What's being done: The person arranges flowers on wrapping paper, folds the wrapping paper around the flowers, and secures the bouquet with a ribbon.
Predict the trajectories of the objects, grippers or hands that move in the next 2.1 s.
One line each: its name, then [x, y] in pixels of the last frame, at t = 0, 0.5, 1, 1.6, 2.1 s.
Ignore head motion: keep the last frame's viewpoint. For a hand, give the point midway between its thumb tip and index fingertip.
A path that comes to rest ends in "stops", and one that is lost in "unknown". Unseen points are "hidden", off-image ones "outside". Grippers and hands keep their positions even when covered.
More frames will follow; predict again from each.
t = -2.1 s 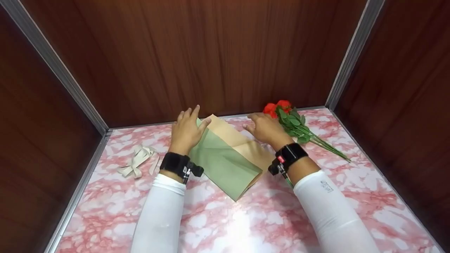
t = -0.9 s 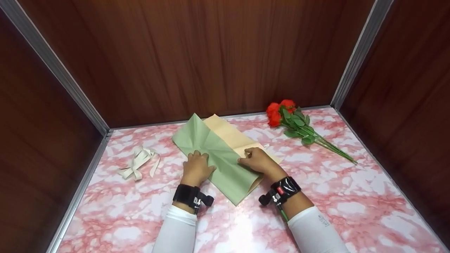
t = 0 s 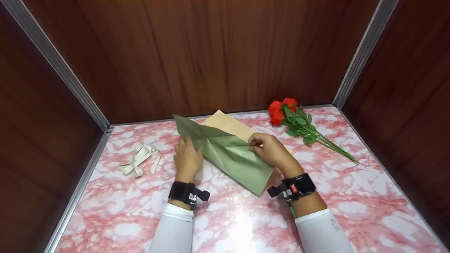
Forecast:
green and tan wrapping paper: [229, 151] [235, 146] [233, 144] [239, 123] [225, 111]
left hand: [198, 140] [215, 132] [215, 136] [196, 127] [182, 129]
right hand: [252, 146] [260, 141] [264, 132] [289, 118] [301, 113]

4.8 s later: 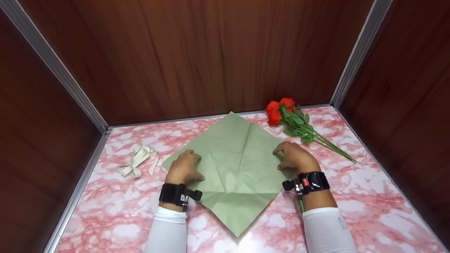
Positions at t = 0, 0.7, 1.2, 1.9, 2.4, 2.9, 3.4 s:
red rose with stem: [303, 131] [303, 131] [303, 131] [303, 131] [302, 132] [301, 123] [300, 114]
right hand: [279, 159] [278, 156] [301, 139] [322, 142] [324, 144] unknown

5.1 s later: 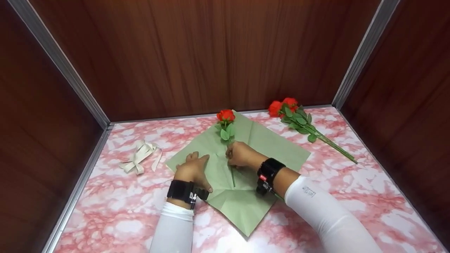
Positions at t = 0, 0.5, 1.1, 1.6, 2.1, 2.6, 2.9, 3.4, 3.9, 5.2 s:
right hand: [232, 158] [231, 158] [234, 158] [237, 157] [267, 142] [299, 135] [317, 138] [328, 145] [330, 146] unknown

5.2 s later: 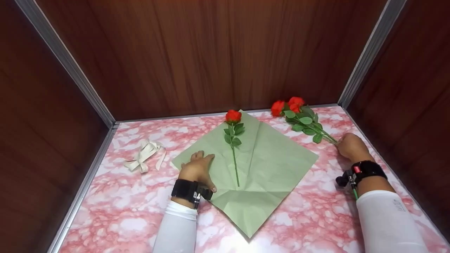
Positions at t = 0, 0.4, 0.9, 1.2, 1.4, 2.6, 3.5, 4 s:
red rose with stem: hidden [318, 124] [323, 118] [339, 103] [338, 97] [250, 135] [245, 139] [245, 139]

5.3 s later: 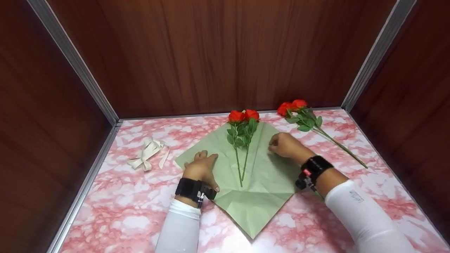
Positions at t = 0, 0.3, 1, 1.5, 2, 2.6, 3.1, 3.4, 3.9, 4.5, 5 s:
red rose with stem: [314, 127] [314, 127] [314, 127] [316, 126] [320, 114] [285, 101] [256, 125] [244, 128] [243, 133] [242, 135] [241, 136]
right hand: [274, 145] [308, 135] [346, 145] [347, 145] [346, 135] [299, 133] [257, 148] [247, 152] [245, 153] [245, 155] [246, 158]

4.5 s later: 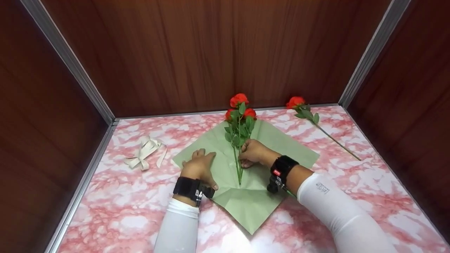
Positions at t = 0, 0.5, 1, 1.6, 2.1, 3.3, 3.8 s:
red rose with stem: [317, 125] [317, 125] [317, 125] [317, 125] [317, 125] [315, 125] [299, 113]
right hand: [243, 153] [244, 156] [265, 145] [316, 131] [339, 139] [334, 146] [306, 136]

